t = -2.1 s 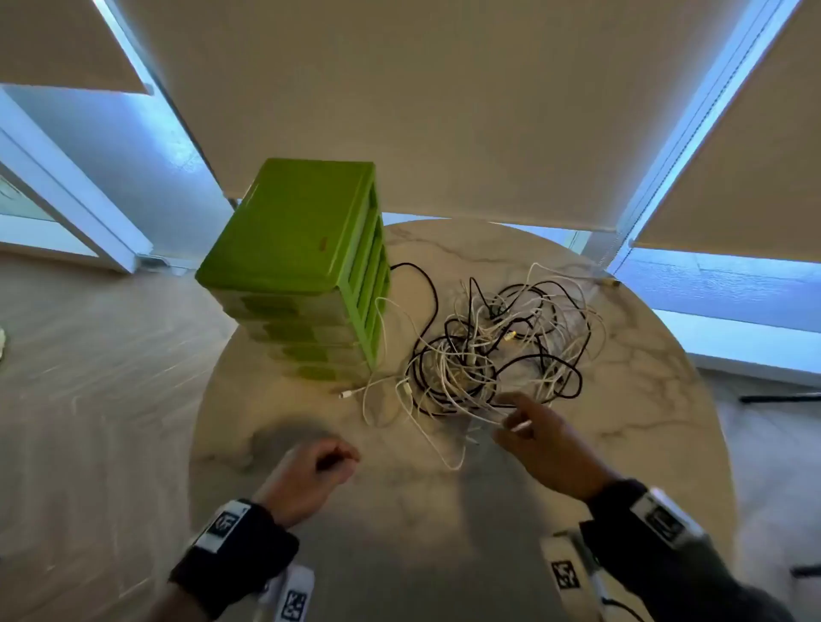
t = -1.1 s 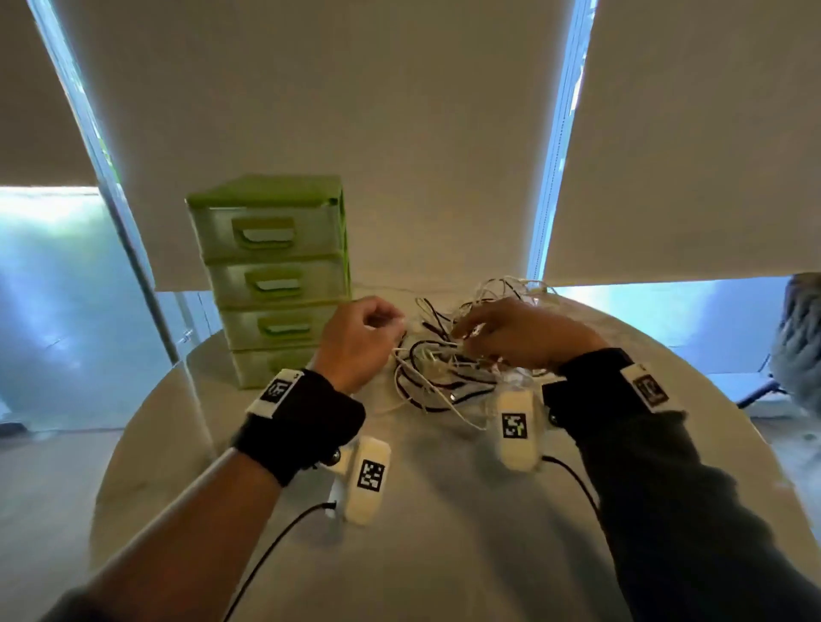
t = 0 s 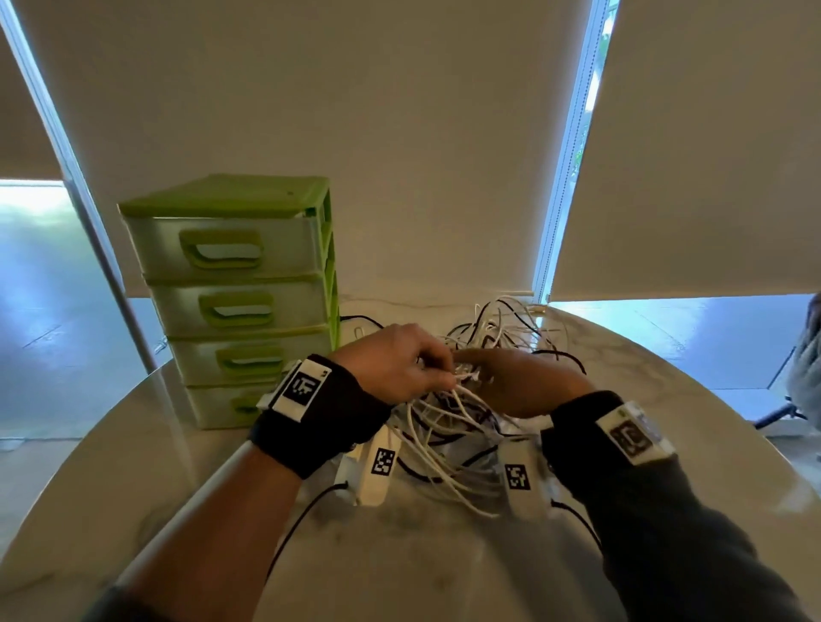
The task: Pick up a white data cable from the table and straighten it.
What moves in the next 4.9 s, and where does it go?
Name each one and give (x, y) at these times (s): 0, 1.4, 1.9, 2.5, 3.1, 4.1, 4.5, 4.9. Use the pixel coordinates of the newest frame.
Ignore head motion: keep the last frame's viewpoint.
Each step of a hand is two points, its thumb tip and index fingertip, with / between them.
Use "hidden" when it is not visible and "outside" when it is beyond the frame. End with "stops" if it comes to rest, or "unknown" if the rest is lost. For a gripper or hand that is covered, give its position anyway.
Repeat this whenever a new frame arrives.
white USB cable: (464, 395) (435, 424) (454, 336) (423, 304) (501, 310) (408, 251) (436, 292) (433, 224)
tangle of black and white cables: (464, 404) (465, 424) (461, 412) (461, 412) (461, 412) (467, 412) (478, 397) (462, 406)
left hand: (459, 377)/(457, 383) (411, 391)/(405, 391) (415, 328)/(424, 306) (410, 247)/(426, 264) (452, 282)/(452, 254) (364, 173)/(365, 200) (488, 286)/(497, 278) (436, 169)/(448, 188)
right hand: (459, 390)/(442, 368) (455, 404)/(448, 403) (460, 323)/(458, 332) (427, 342)/(421, 339) (505, 265)/(496, 251) (504, 302)/(499, 307) (505, 254)/(494, 238) (498, 422)/(498, 380)

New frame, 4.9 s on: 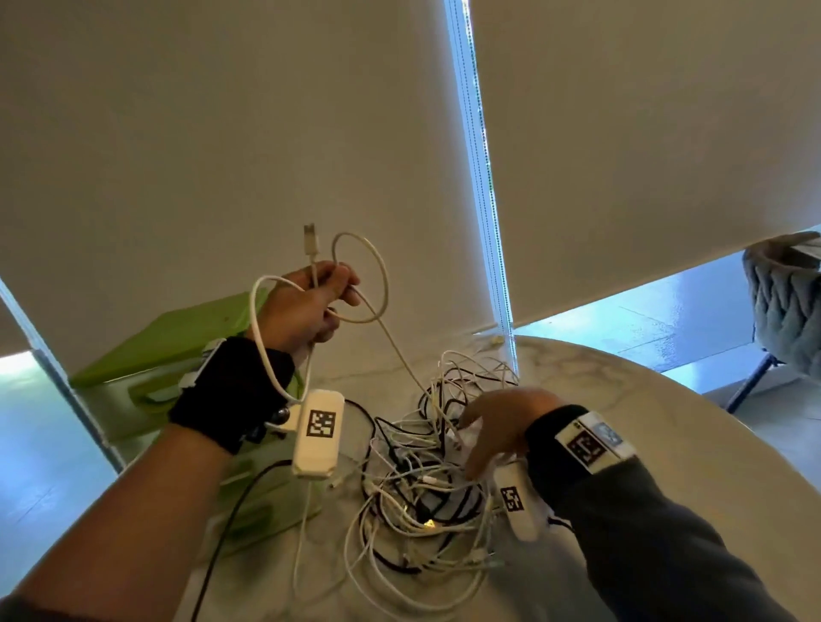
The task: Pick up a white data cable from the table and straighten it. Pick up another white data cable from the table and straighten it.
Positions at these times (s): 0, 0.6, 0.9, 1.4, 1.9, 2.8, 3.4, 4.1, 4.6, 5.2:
white USB cable: (353, 314) (306, 267) (295, 226) (392, 216) (408, 345) outside outside outside (762, 521) (503, 563)
tangle of black and white cables: (430, 468) (448, 434) (456, 454) stops
left hand: (343, 268)/(355, 282) (273, 224)/(290, 235) (254, 175)/(273, 187) (312, 301)/(307, 264) (412, 213)/(455, 235) (645, 316)/(656, 326) outside (628, 290)/(677, 300) (523, 329)/(543, 343) (333, 435)/(349, 450)
right hand: (468, 473)/(463, 428) (485, 358)/(486, 350) (453, 356)/(451, 322) (570, 318)/(563, 326) (412, 351)/(405, 329) outside outside outside outside (528, 490)/(510, 457)

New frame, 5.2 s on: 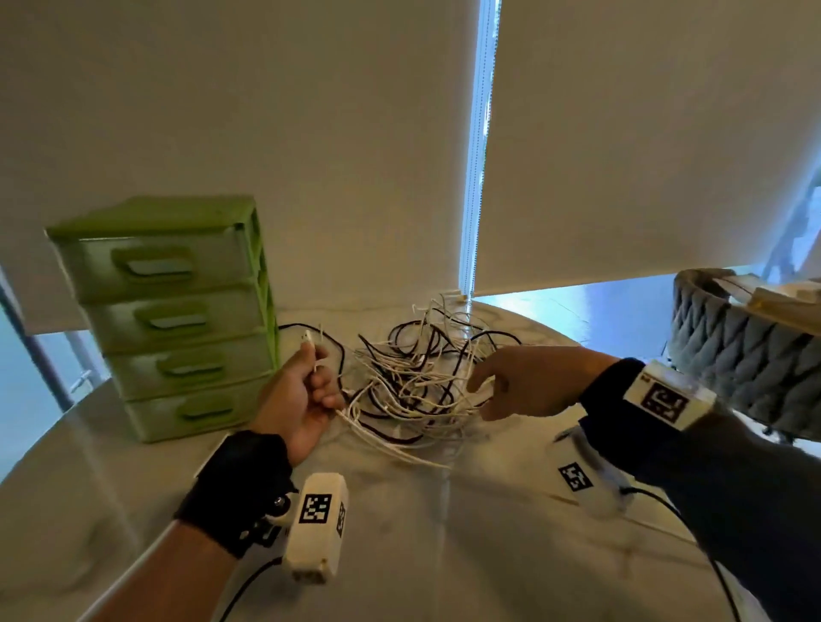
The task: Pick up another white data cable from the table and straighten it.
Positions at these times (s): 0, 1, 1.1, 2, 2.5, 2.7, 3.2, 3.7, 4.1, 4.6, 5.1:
white USB cable: (443, 466) (373, 477) (367, 476) (355, 444) (393, 392) (394, 389) (365, 356) (345, 382) (305, 370) (308, 382) (338, 432)
white USB cable: hidden (367, 425) (360, 421) (357, 305) (365, 327) (357, 326) (323, 318) (334, 331) (325, 350) (346, 311) (311, 348)
tangle of black and white cables: (417, 378) (417, 378) (417, 378) (386, 350) (388, 346) (388, 346) (385, 344) (366, 352) stops
left hand: (309, 341)/(324, 356) (289, 351)/(305, 362) (290, 349)/(306, 362) (317, 324)/(330, 324) (352, 280)/(377, 295) (338, 276)/(353, 304) (228, 205)/(255, 229) (239, 200)/(273, 219) (341, 252)/(344, 280) (360, 250)/(375, 297) (308, 207)/(305, 261)
right hand: (476, 409)/(464, 386) (336, 404)/(363, 398) (341, 400)/(356, 392) (367, 265)/(357, 267) (358, 264)/(348, 270) (354, 264)/(347, 253) (409, 350)/(402, 344) (342, 363)/(341, 372) (374, 241)/(358, 216) (351, 236)/(338, 216) (337, 266)/(337, 221)

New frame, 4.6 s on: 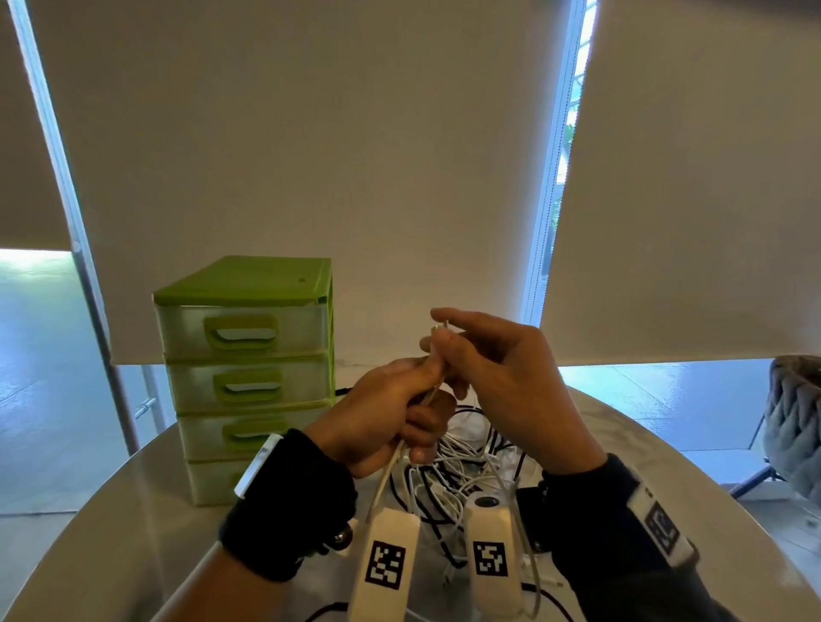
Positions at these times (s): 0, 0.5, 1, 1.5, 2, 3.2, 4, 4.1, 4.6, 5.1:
white USB cable: (382, 487) (412, 558) (390, 570) (382, 476) (424, 550) (441, 587) (446, 608) (447, 598) (453, 563) (457, 597)
white USB cable: (430, 410) (391, 452) (418, 394) (416, 386) (389, 364) (626, 348) (543, 362) (499, 367) (434, 381) (669, 385)
tangle of black and white cables: (459, 475) (459, 475) (475, 450) (444, 445) (472, 416) (474, 409) (444, 466) (441, 458) (450, 456) (475, 447)
left hand: (448, 343)/(460, 395) (399, 295)/(392, 352) (389, 335)/(376, 332) (411, 335)/(431, 359) (362, 300)/(390, 305) (451, 369)/(425, 385) (440, 380)/(465, 385) (427, 351)/(446, 362) (422, 309)/(439, 322) (457, 428)/(456, 406)
right hand: (440, 328)/(427, 305) (421, 356)/(421, 304) (448, 367)/(439, 376) (406, 433)/(415, 377) (517, 393)/(504, 396) (577, 295)/(553, 302) (496, 318)/(502, 275) (442, 388)/(444, 323) (422, 409)/(414, 396) (491, 333)/(479, 342)

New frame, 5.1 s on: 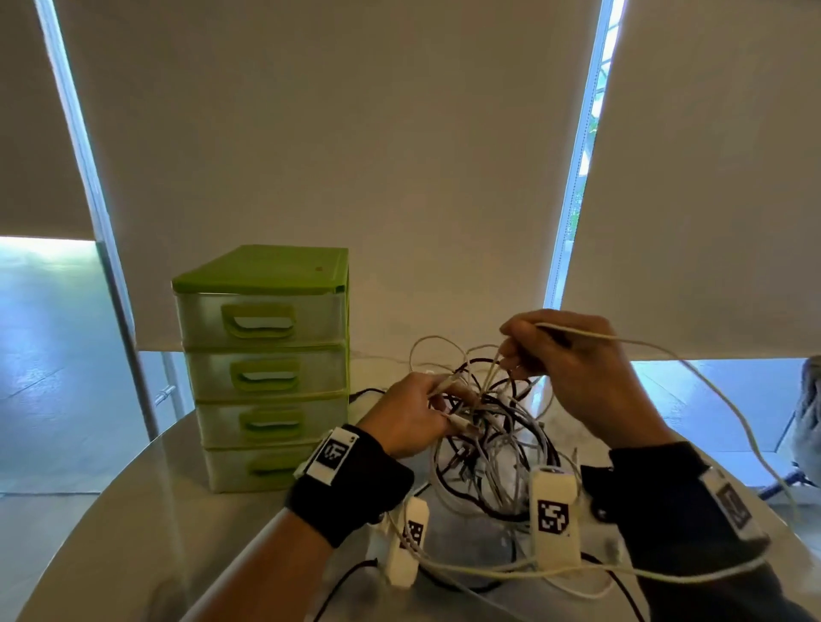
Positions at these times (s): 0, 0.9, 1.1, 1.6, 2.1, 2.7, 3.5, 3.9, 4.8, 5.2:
white USB cable: (475, 594) (500, 523) (466, 509) (466, 565) (427, 552) (460, 612) outside outside outside outside
white USB cable: (706, 382) (815, 362) outside (763, 389) (696, 391) (454, 322) (791, 467) outside outside outside
tangle of black and white cables: (494, 442) (483, 321) (492, 340) (495, 460) (483, 484) stops
left hand: (475, 423)/(475, 399) (413, 283)/(422, 287) (407, 299)/(413, 299) (502, 393)/(526, 372) (467, 307)/(478, 315) (392, 290)/(399, 314) (723, 485)/(718, 469) outside (747, 381)/(787, 437) outside
right hand: (514, 325)/(501, 334) (685, 263)/(660, 270) (734, 263)/(705, 265) (614, 277)/(581, 264) (478, 404)/(465, 361) (573, 370)/(559, 375) outside outside outside outside

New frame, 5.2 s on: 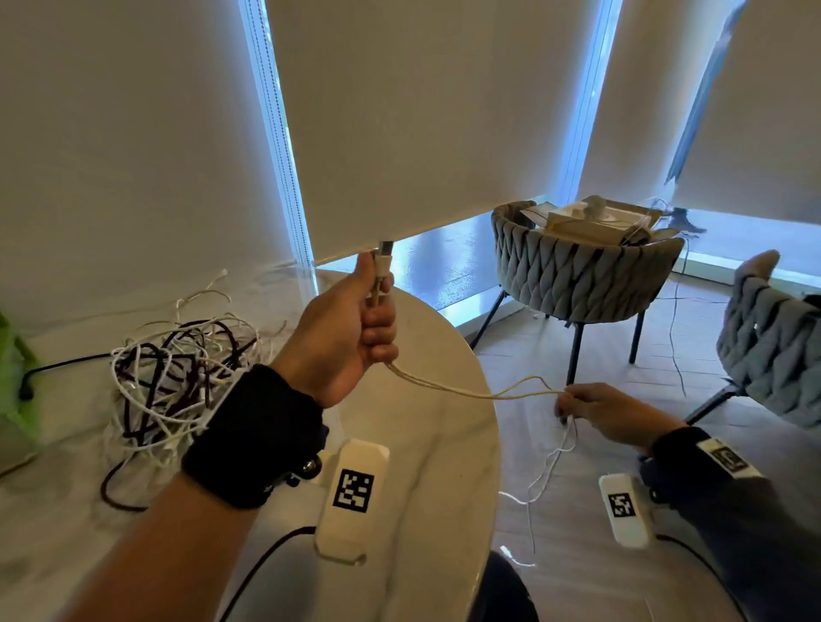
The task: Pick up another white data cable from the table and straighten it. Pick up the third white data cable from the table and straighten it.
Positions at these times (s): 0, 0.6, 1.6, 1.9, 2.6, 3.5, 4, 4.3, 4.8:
white USB cable: (494, 395) (493, 399) (417, 406) (318, 450) (143, 514) (145, 513) (141, 516) (148, 504) (235, 467)
white USB cable: (500, 392) (493, 397) (423, 398) (315, 429) (119, 539) (119, 553) (113, 568) (131, 551) (237, 501)
tangle of black and white cables: (180, 385) (180, 385) (180, 385) (180, 385) (180, 385) (229, 348) (253, 345) (230, 345) (209, 341)
left hand: (369, 248)/(388, 292) (456, 266)/(440, 315) (365, 272)/(404, 318) (190, 270)/(215, 323) outside (6, 355)/(7, 410) (33, 354)/(32, 410) (117, 388)/(55, 404) (208, 347)/(192, 373)
right hand: (557, 402)/(556, 420) (489, 416)/(495, 445) (373, 281)/(348, 283) (251, 324)/(241, 302) (169, 414)/(163, 345) (230, 354)/(217, 363) (272, 377)/(273, 374) (261, 341)/(270, 348) (215, 310)/(225, 320)

